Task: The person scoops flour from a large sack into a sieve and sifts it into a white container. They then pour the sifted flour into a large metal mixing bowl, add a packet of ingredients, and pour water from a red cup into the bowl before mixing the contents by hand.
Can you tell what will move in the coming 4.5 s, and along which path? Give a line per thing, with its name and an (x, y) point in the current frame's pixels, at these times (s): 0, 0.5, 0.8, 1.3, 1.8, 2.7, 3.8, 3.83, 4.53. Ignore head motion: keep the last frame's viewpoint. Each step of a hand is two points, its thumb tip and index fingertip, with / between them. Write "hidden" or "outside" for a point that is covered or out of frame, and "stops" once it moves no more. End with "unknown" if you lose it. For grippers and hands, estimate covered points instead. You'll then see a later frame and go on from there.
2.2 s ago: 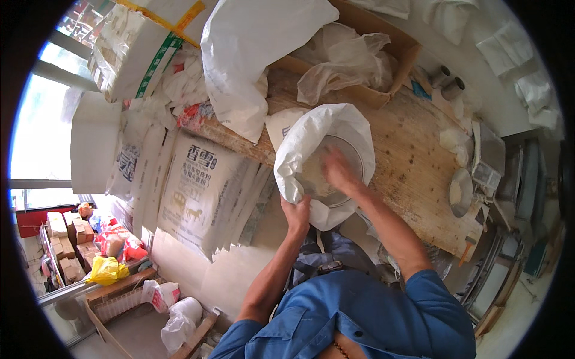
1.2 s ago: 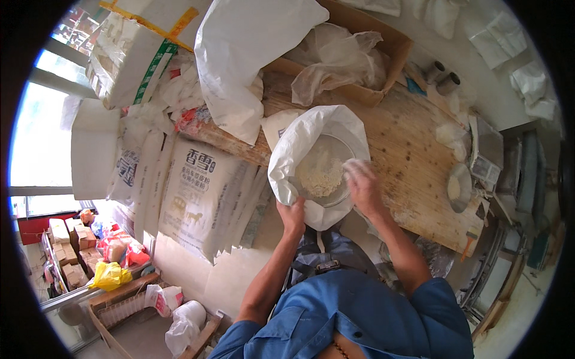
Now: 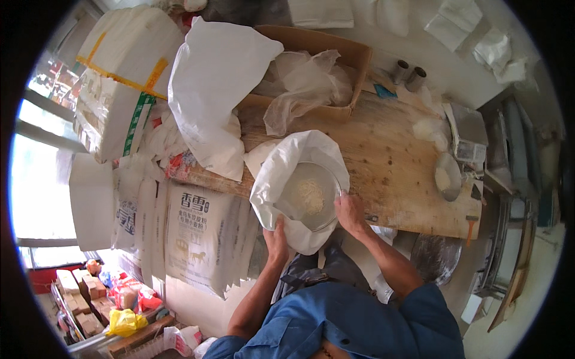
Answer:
white sack with rolled-down rim: (286, 178) (290, 177) (293, 175) (306, 190) (300, 188) stops
round metal sieve: (309, 195) (317, 190) (312, 197) (376, 183) (461, 173) (198, 149) hidden hidden hidden
left hand: (280, 217)/(280, 213) (282, 216)/(280, 211) (280, 218)/(278, 213) (281, 220)/(274, 213) (238, 240)/(229, 230) (211, 287)/(208, 285) (168, 270)/(174, 273) (159, 261)/(166, 266) (395, 138)/(393, 137)
right hand: (341, 194)/(345, 197) (345, 198)/(349, 201) (341, 203)/(344, 206) (402, 196)/(402, 203) (472, 192)/(475, 186) (266, 191)/(263, 189) (249, 250)/(247, 246) (272, 246)/(269, 243) (426, 235)/(427, 239)

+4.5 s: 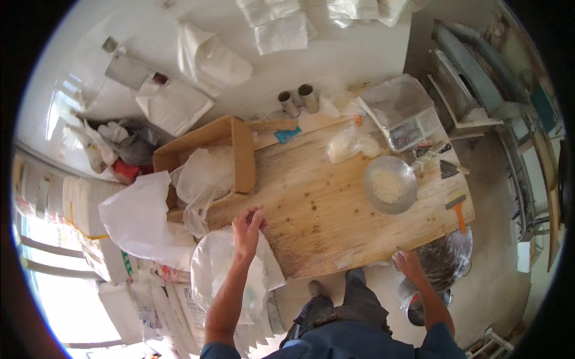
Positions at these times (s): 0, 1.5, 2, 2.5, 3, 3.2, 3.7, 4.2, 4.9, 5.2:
large metal scoop: (390, 184) (390, 184) (390, 184) (390, 184) (390, 184) (390, 184) (390, 184) (389, 188) (378, 188) (378, 189)
small clear plastic bag: hidden (277, 134) (267, 129) (276, 133) (328, 181) (331, 183) (335, 204) (355, 214) (372, 207) (371, 209)
left hand: (259, 212)/(262, 209) (269, 138)/(263, 128) (259, 123)/(258, 123) (257, 120)/(258, 121) (309, 203)/(301, 192) (323, 172)/(313, 158) (326, 169)/(329, 171) (357, 165)/(360, 165) (345, 165)/(348, 159) (343, 173)/(348, 168)
right hand: (394, 257)/(399, 259) (384, 262)/(386, 269) (383, 264)/(385, 270) (379, 263)/(382, 267) (361, 207)/(359, 204) (342, 188)/(345, 181) (349, 236)/(350, 225) (390, 215)/(387, 217) (405, 214)/(409, 198) (405, 214)/(408, 196)

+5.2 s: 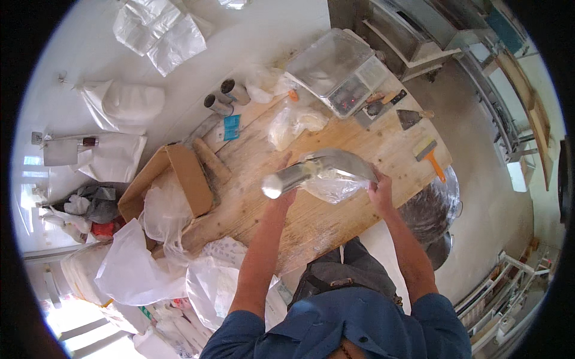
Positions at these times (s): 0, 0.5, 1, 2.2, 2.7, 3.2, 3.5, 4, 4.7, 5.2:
white sack with rolled-down rim: (217, 280) (217, 280) (217, 280) (217, 280) (221, 290) outside outside outside stops
large metal scoop: (332, 166) (383, 160) (377, 165) (385, 151) (356, 163) (318, 194) (283, 227) (240, 266) (257, 333) (255, 335)
small clear plastic bag: (332, 188) (332, 186) (320, 185) (208, 138) hidden hidden hidden hidden hidden hidden
left hand: (287, 164)/(294, 154) (311, 189)/(314, 190) (298, 195)/(298, 171) (295, 269)/(291, 265) (247, 306)/(244, 302) outside outside outside outside outside
right hand: (371, 183)/(368, 164) (384, 184)/(383, 182) (374, 204)/(376, 207) (414, 168)/(411, 159) (363, 196)/(368, 197) (325, 247)/(330, 249) (303, 262)/(307, 263) (275, 298)/(279, 299) (275, 355)/(277, 357) outside

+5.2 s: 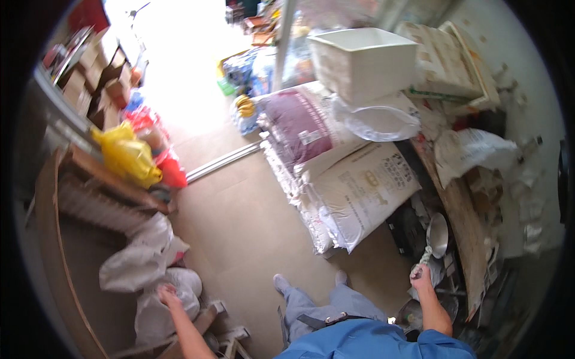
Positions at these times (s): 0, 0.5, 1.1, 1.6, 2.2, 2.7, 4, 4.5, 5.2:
large metal scoop: (438, 235) (461, 224) (471, 209) stops
white flour sack with blue print: (377, 120) (377, 120) (377, 120) (373, 135) (412, 159) (419, 172) (464, 315) (450, 333) (438, 322)
white plastic tub: (364, 65) (364, 65) (364, 65) (377, 69) (412, 75) (516, 182) hidden hidden hidden
left hand: (161, 285)/(162, 286) (369, 190)/(364, 193) (369, 122)/(358, 118) (367, 65)/(367, 35) (369, 108)/(378, 87) (406, 239)/(413, 221) (478, 320)/(479, 315) (458, 337)/(456, 334) (448, 308)/(448, 305)
right hand: (418, 264)/(421, 269) (445, 240)/(446, 245) (412, 162)/(425, 145) (413, 139)/(412, 136) (459, 181)/(455, 176) (491, 236)/(492, 231) (435, 351)/(431, 350) (457, 342)/(453, 344) (461, 338)/(457, 335)

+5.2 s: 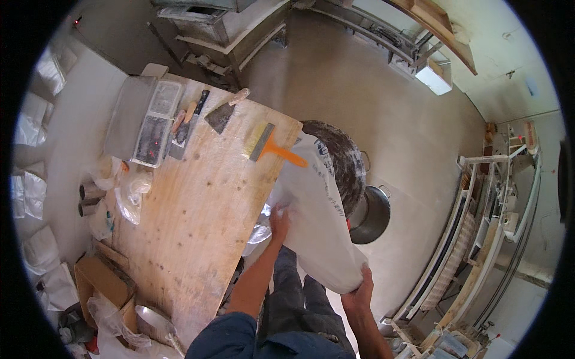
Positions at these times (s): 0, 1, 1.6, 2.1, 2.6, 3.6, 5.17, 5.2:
white flour sack with blue print: (319, 211) (327, 217) (338, 217) (340, 227) (298, 240) (271, 261) (285, 227) (286, 227)
left hand: (287, 209)/(280, 202) (288, 243)/(297, 245) (327, 259)/(335, 259) (339, 276)/(343, 273) (270, 295)/(278, 288) (255, 304)/(254, 301) (264, 223)/(262, 221) (264, 225)/(262, 223)
right hand: (368, 265)/(356, 256) (376, 252)/(362, 241) (414, 219)/(400, 210) (418, 178)/(420, 174) (296, 319)/(310, 301) (309, 221)/(301, 227) (316, 206)/(312, 215) (318, 206)/(313, 215)

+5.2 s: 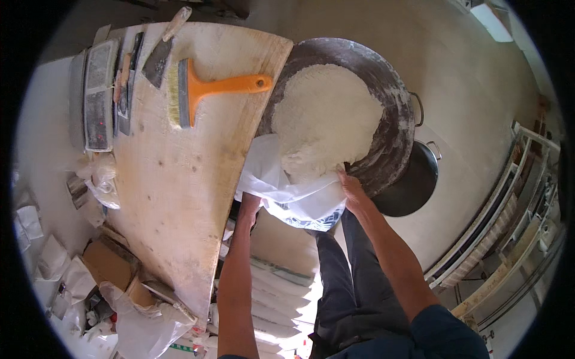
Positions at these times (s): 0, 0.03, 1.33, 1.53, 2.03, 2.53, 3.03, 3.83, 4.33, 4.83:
white flour sack with blue print: (292, 193) (294, 194) (315, 207) (315, 206) (316, 213) (305, 212) (305, 229) (281, 243) (257, 299) (260, 328)
left hand: (264, 187)/(264, 183) (263, 192)/(263, 187) (272, 175)/(267, 176) (284, 176)/(264, 165) (263, 209)/(258, 202) (240, 245)/(235, 238) (255, 257)/(249, 251) (248, 264)/(247, 261) (248, 316)/(250, 315) (283, 345)/(282, 341)
right hand: (338, 165)/(332, 175) (340, 166)/(333, 176) (351, 180)/(349, 180) (350, 182)/(352, 187) (370, 184)/(369, 193) (373, 173)/(376, 170) (343, 181)/(354, 182) (327, 216)/(339, 216) (273, 282)/(284, 279) (232, 333)/(234, 328)

